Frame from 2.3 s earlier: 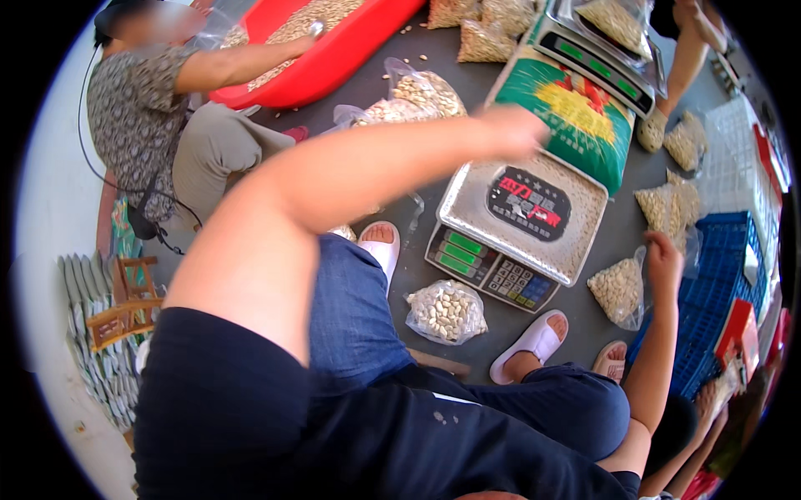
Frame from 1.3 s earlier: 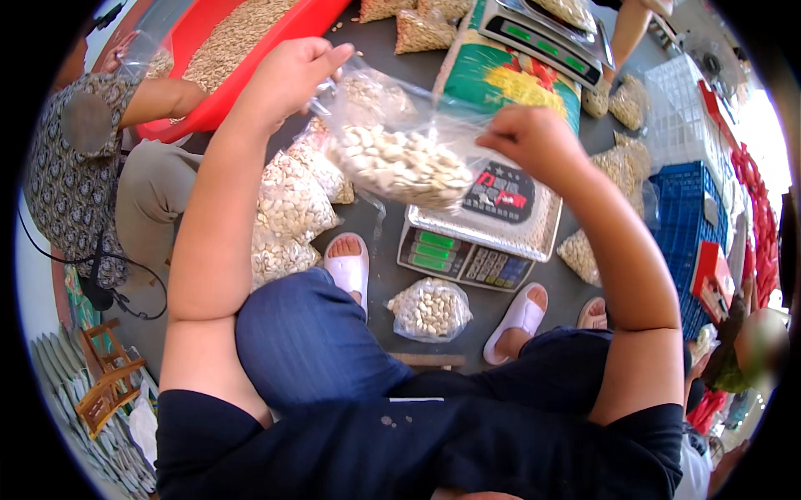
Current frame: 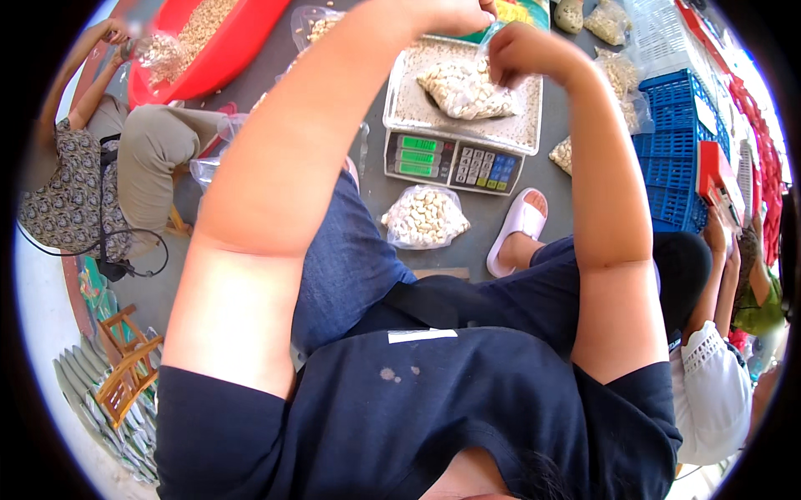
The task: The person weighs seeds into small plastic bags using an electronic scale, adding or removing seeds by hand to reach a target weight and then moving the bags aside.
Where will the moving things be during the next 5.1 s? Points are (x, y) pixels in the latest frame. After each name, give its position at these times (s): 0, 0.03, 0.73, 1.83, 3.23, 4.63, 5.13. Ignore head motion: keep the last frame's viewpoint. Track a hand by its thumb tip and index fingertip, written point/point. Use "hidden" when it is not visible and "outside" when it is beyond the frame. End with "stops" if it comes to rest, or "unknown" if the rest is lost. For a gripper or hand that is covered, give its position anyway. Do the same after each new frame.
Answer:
clear plastic bag of seeds: (468, 90) (445, 91) (467, 87) (467, 87) (454, 88) (462, 83) (471, 82)
left hand: (481, 15)/(476, 14) (465, 21)/(460, 18) (387, 178)/(376, 171) (416, 148)/(401, 132) (391, 137)/(382, 119) (402, 132)/(389, 122) (416, 124)/(404, 117)
right hand: (500, 68)/(498, 75) (472, 95)/(472, 102) (422, 221)/(414, 213) (451, 202)/(451, 195) (524, 39)/(524, 40) (497, 48)/(514, 50) (507, 51)/(517, 52)

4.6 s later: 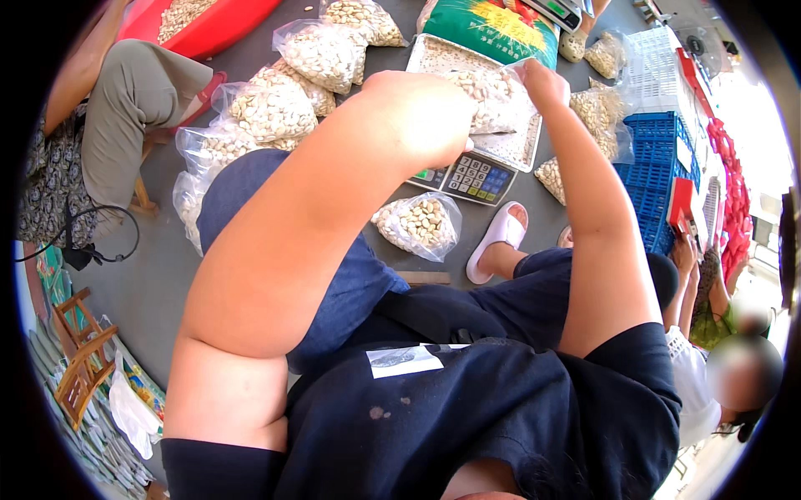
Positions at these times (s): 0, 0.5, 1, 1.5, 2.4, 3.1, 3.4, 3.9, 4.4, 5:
clear plastic bag of seeds: (491, 100) (500, 101) (484, 103) (503, 100) (573, 204) (552, 209) stops
clear plastic bag of seeds: (322, 54) (322, 54) (322, 54) (322, 54) (322, 54) (476, 46) (505, 103) (551, 122) (481, 122) (486, 113)
left hand: (456, 143)/(439, 129) (465, 136)/(449, 125) (444, 133)/(431, 119) (487, 136)/(468, 123) (295, 52)/(321, 15) outside/(449, 3) (503, 76)/(491, 76) (542, 81)/(529, 62) (470, 104)/(454, 85) (465, 89)/(458, 86)
right hand: (517, 70)/(530, 74) (524, 74)/(531, 76) (456, 187)/(460, 181) (506, 125)/(488, 87) (586, 196)/(586, 206) (587, 158)/(587, 160) (573, 178)/(573, 180) (603, 163)/(602, 156) (482, 90)/(474, 88) (489, 107)/(491, 101)

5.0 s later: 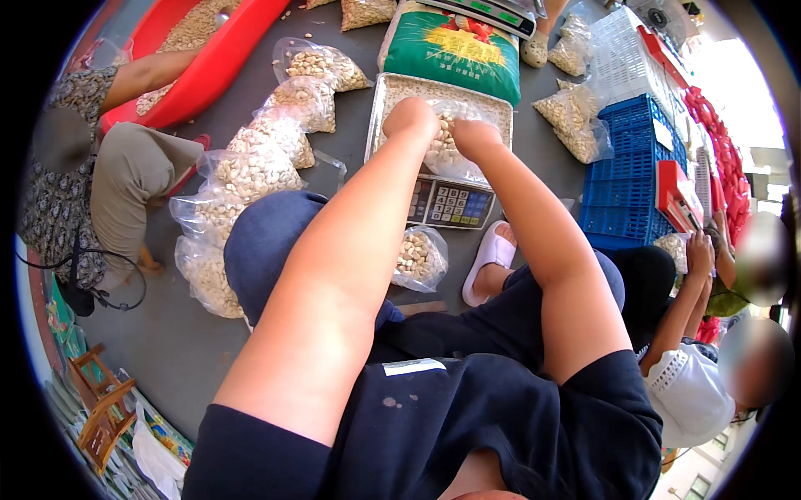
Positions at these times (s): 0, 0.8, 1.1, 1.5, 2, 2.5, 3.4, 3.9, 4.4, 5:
clear plastic bag of seeds: (451, 140) (447, 135) (434, 128) (428, 129) (428, 129) (427, 120) (439, 137) (458, 112) (570, 141) (549, 169)
left hand: (426, 120)/(421, 119) (441, 116)/(422, 106) (363, 131)/(346, 123) (353, 133)/(338, 123) (348, 148)/(335, 134) (359, 137)/(343, 129) (377, 134)/(364, 123) (365, 127)/(349, 120) (427, 150)/(408, 140) (464, 253)/(457, 223)
right hand: (456, 134)/(458, 127) (453, 118)/(456, 110) (471, 121)/(477, 120) (455, 156)/(452, 156) (428, 213)/(431, 217) (440, 130)/(448, 120) (456, 179)/(464, 177) (421, 120)/(437, 130) (597, 125)/(589, 128) (475, 96)/(479, 80)

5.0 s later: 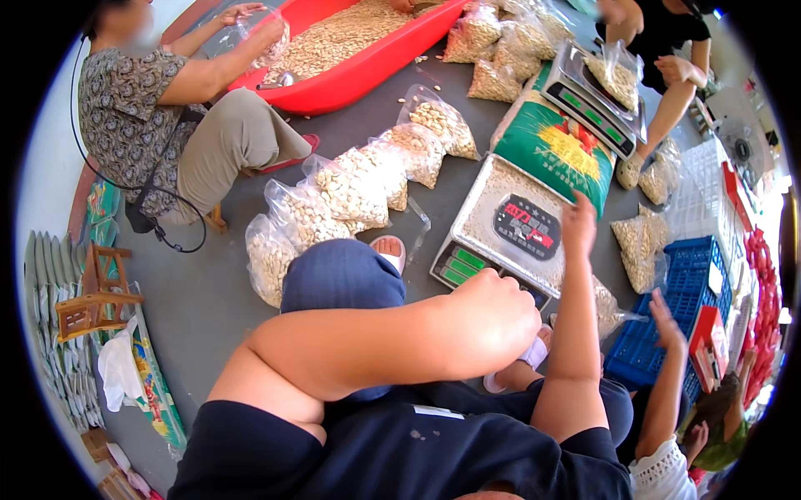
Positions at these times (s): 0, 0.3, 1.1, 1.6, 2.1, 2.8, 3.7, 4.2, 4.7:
clear plastic bag of seeds: (441, 125) (441, 125) (496, 151) (540, 226) (532, 234) (544, 229) (540, 209) (548, 213) (546, 219)
left hand: (511, 350)/(516, 325) (444, 264)/(459, 233) (493, 290)/(477, 277) (488, 248)/(474, 229) (480, 234)/(476, 209) (512, 278)/(509, 271) (531, 215)/(524, 213) (536, 221)/(540, 219) (552, 191)/(557, 191)
right hand: (566, 207)/(574, 193) (455, 146)/(452, 125) (545, 121)/(547, 126) (586, 253)/(578, 245) (563, 230)/(558, 233) (526, 218)/(523, 208) (539, 222)/(550, 220) (554, 231)/(547, 226) (568, 200)/(564, 193)

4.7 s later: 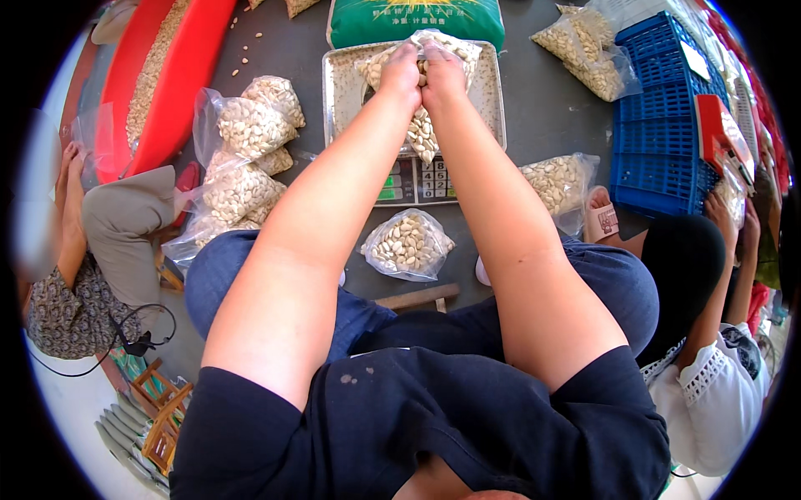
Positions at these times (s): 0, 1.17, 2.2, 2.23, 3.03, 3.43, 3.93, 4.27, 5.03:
clear plastic bag of seeds: (422, 77) (423, 164) (396, 98) (400, 94) (377, 107) (376, 114) (387, 134) (371, 162) (296, 209)
left hand: (408, 44)/(416, 40) (411, 152)/(421, 141) (399, 116)/(400, 122) (396, 107)/(396, 113) (373, 104)/(373, 112) (369, 102)/(362, 119) (325, 135)/(285, 148) (277, 183)/(250, 185) (262, 213)/(244, 212)
right hand: (429, 42)/(423, 37) (427, 157)/(418, 146) (463, 108)/(467, 116) (471, 103)/(472, 111) (410, 102)/(417, 85) (409, 97)/(425, 74) (407, 81)/(416, 79) (423, 74)/(436, 77) (405, 232)/(412, 216)

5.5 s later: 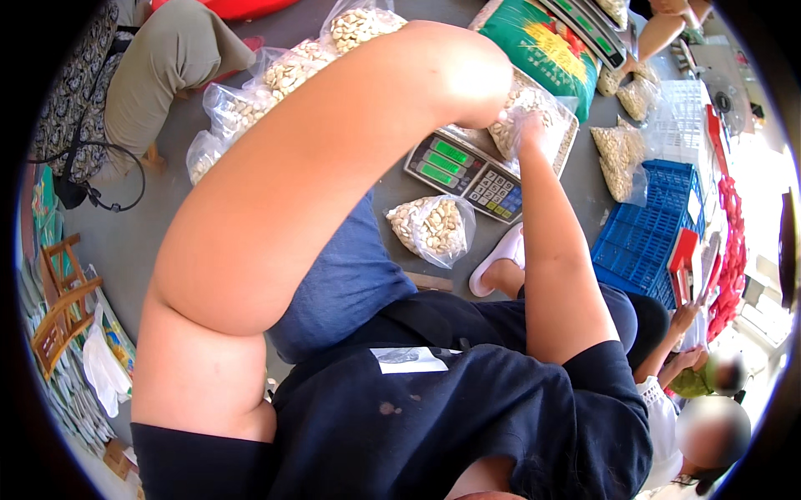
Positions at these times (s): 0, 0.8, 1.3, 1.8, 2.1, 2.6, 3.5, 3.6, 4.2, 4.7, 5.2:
clear plastic bag of seeds: (523, 119) (525, 137) (537, 132) (525, 141) (531, 131) (549, 133) (650, 199) (639, 204) (597, 208) (593, 213) hidden
clear plastic bag of seeds: (363, 27) (363, 27) (363, 27) (363, 27) (363, 27) (363, 27) (363, 27) (363, 27) (363, 27) (363, 48) (505, 60)
left hand: (493, 111)/(462, 92) (516, 109)/(475, 97) (530, 118)/(493, 100) (538, 118)/(504, 99) (525, 110)/(487, 98) (534, 126)/(498, 107) (600, 146)/(593, 143) (599, 161)/(591, 162) (385, 13)/outside (342, 37)/(325, 38) (492, 1)/(493, 5)
right hand: (519, 115)/(529, 116) (473, 201)/(479, 201) (539, 127)/(541, 133) (545, 116)/(550, 122) (526, 162)/(531, 169) (534, 180)/(527, 166) (659, 206)/(662, 212) (657, 218)/(660, 225) (611, 202)/(610, 200) (581, 177)/(580, 174) (593, 181)/(591, 178)

